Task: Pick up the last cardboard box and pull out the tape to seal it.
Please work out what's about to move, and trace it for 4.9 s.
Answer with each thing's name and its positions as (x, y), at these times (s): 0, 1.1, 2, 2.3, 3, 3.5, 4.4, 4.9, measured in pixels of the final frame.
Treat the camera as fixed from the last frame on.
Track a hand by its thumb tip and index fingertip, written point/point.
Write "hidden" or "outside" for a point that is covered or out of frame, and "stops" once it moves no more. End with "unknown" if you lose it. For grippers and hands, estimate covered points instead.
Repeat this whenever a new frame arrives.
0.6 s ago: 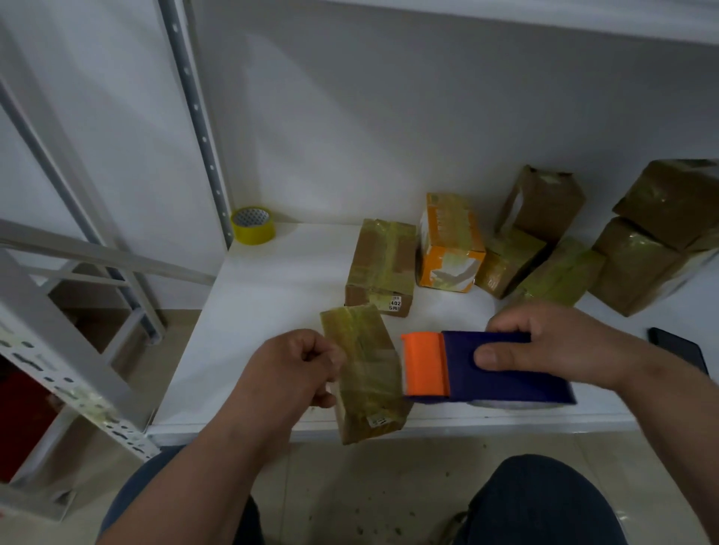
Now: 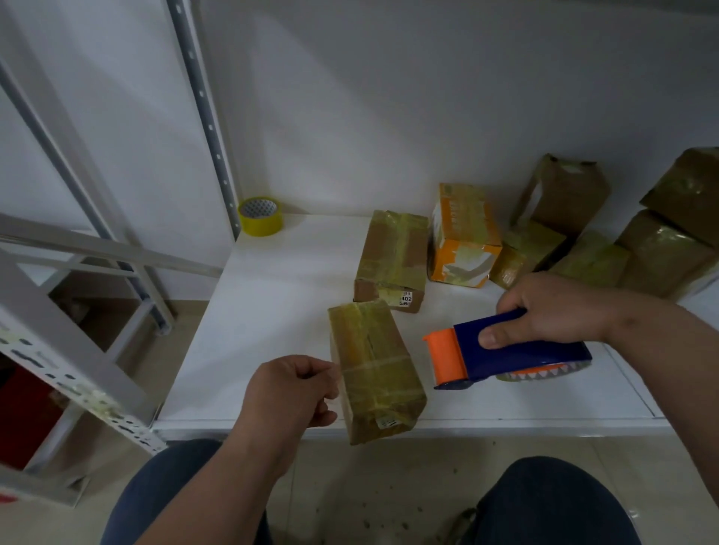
small taped cardboard box: (375, 371) (366, 354) (368, 359) (367, 361) (368, 360) (357, 347) (369, 347) (369, 347)
blue and orange tape dispenser: (508, 353) (468, 384) (471, 402) (472, 398) (489, 417) (522, 362) (481, 363) (464, 373)
left hand: (330, 374)/(340, 374) (406, 364)/(376, 307) (400, 362)/(373, 312) (395, 364)/(372, 313) (417, 393)/(374, 315) (310, 363)/(377, 335) (406, 315)/(405, 320) (383, 343)/(387, 356)
right hand: (470, 334)/(498, 340) (448, 358)/(464, 375) (448, 367)/(464, 391) (451, 375)/(473, 393) (453, 380)/(483, 406) (506, 335)/(510, 352) (496, 346)/(486, 361) (470, 360)/(472, 373)

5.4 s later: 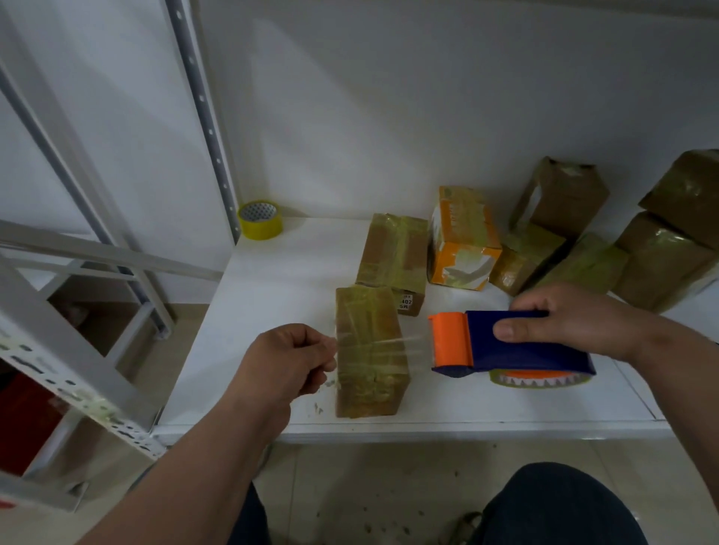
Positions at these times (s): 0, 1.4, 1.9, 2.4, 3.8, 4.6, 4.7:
small taped cardboard box: (371, 353) (372, 347) (372, 347) (371, 347) (385, 344) (370, 342) (367, 340)
blue and orange tape dispenser: (511, 347) (482, 375) (487, 373) (476, 392) (474, 338) stops
left hand: (332, 346)/(332, 352) (406, 387)/(389, 317) (405, 386)/(387, 316) (406, 383)/(389, 314) (406, 362)/(357, 286) (389, 388)/(335, 297) (383, 392)/(345, 302)
right hand: (491, 324)/(504, 338) (469, 353)/(473, 368) (454, 353)/(483, 367) (441, 358)/(458, 379) (392, 300)/(403, 270) (365, 380)/(389, 295) (362, 377)/(376, 298)

